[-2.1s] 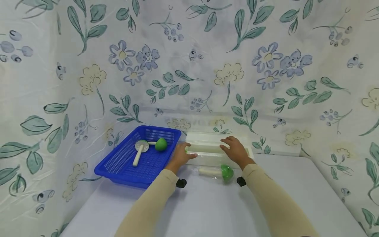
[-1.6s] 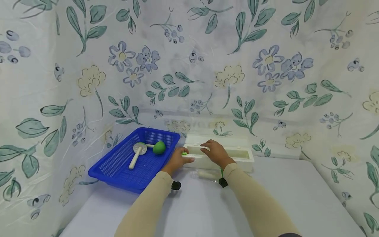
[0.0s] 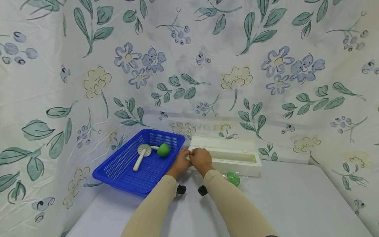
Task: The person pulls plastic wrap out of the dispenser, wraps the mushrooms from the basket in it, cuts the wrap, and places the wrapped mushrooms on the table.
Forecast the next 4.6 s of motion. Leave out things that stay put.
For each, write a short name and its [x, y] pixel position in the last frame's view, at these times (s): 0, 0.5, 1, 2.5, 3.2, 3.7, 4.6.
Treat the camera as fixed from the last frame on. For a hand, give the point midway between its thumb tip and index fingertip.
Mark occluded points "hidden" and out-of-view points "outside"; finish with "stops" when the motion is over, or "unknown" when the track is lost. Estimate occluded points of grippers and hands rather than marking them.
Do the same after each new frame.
small green slide cutter: hidden hidden hidden [226, 159] [241, 160] [250, 160] hidden
right hand: [181, 156] [181, 156] [182, 155] [210, 158] [223, 159] [232, 160] [241, 161]

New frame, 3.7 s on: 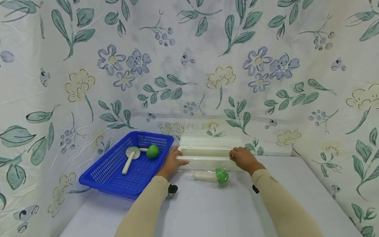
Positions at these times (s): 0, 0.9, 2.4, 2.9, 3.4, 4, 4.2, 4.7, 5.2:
small green slide cutter: [237, 156] hidden [245, 157] stops
left hand: [176, 158] [177, 157] [180, 166] [182, 177] [192, 174] stops
right hand: [220, 157] [229, 157] [212, 166] [213, 166] [215, 169] [216, 164] [219, 164] [214, 167] [213, 169]

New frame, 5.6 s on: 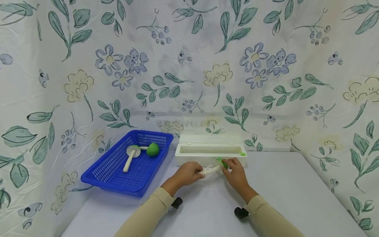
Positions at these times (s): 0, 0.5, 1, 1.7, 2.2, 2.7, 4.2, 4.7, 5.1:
left hand: [194, 172] [194, 171] [195, 166] [192, 165] [195, 164] [190, 161] [194, 165] [191, 160] [189, 161]

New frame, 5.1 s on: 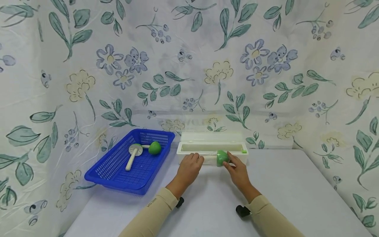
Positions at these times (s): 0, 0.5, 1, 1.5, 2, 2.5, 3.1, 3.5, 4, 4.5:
toy mushroom with green cap and white stem: [216, 159] [215, 159] [215, 160] [216, 159] [215, 160] [216, 160] [217, 153] [221, 155] [234, 155] [258, 157]
left hand: [190, 159] [189, 161] [191, 161] [187, 160] [190, 163] [190, 164] [195, 160] [202, 167] [196, 169] [185, 168]
right hand: [215, 156] [215, 157] [215, 159] [216, 157] [215, 158] [216, 157] [207, 161] [208, 157] [221, 158] [247, 161]

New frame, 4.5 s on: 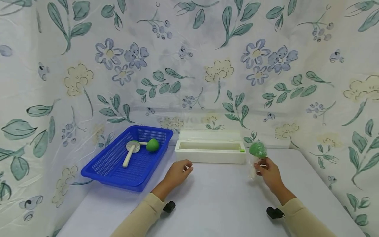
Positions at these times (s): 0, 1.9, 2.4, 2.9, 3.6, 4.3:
toy mushroom with green cap and white stem: [256, 156] [301, 173] hidden hidden [300, 173] [300, 173]
left hand: [183, 166] [153, 149] [153, 143] [163, 136] [175, 141] [178, 147]
right hand: [245, 160] [295, 176] unknown

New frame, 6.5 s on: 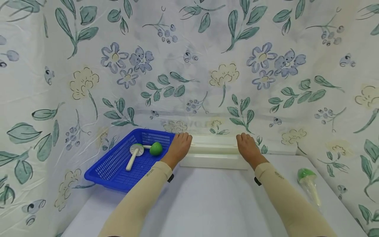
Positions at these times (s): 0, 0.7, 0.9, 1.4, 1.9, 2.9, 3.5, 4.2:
clear plastic wrap sheet: [214, 143] [215, 140] [214, 138] [215, 136] [215, 132] [215, 129] stops
left hand: [179, 139] [178, 134] [177, 132] [176, 127] [175, 122] [174, 112] [172, 110] [168, 112]
right hand: [230, 141] [231, 134] [231, 132] [233, 128] [234, 122] [237, 111] [237, 109] [240, 112]

